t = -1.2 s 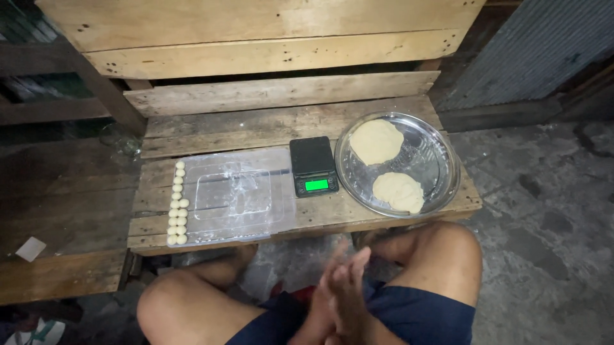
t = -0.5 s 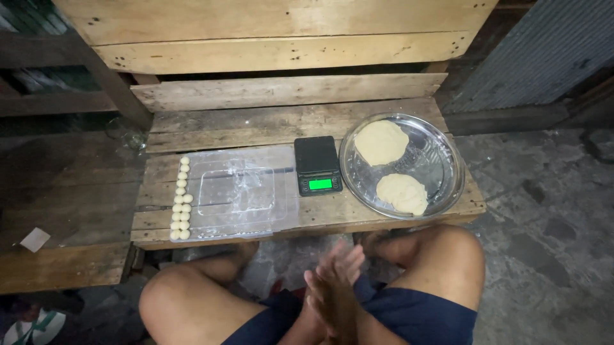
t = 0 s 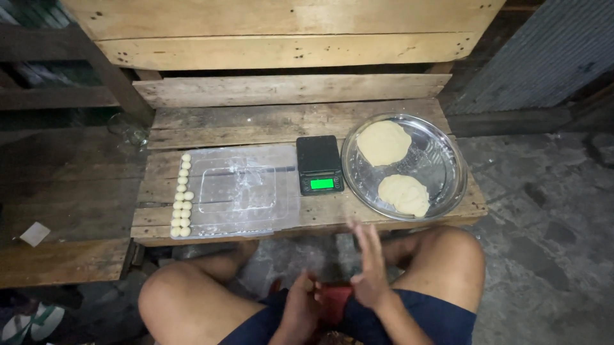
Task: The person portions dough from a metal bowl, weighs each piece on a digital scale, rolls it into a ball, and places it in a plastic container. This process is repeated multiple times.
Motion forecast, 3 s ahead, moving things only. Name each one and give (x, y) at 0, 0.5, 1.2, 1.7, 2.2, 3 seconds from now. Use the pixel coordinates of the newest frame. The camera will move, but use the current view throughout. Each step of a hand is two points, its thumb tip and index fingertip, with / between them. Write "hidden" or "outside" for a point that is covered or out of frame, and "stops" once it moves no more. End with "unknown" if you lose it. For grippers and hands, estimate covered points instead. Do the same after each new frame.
small dough ball: hidden (224, 224) hidden hidden hidden (193, 187)
left hand: (308, 271)/(314, 278) (227, 222)/(226, 225) (189, 184)/(183, 183) (197, 187)/(191, 183) (207, 192)/(190, 177) (395, 236)/(394, 219)
right hand: (357, 279)/(360, 227) (390, 231)/(387, 211) (366, 237)/(364, 219) (368, 234)/(365, 218) (392, 227)/(401, 208) (420, 207)/(419, 198)

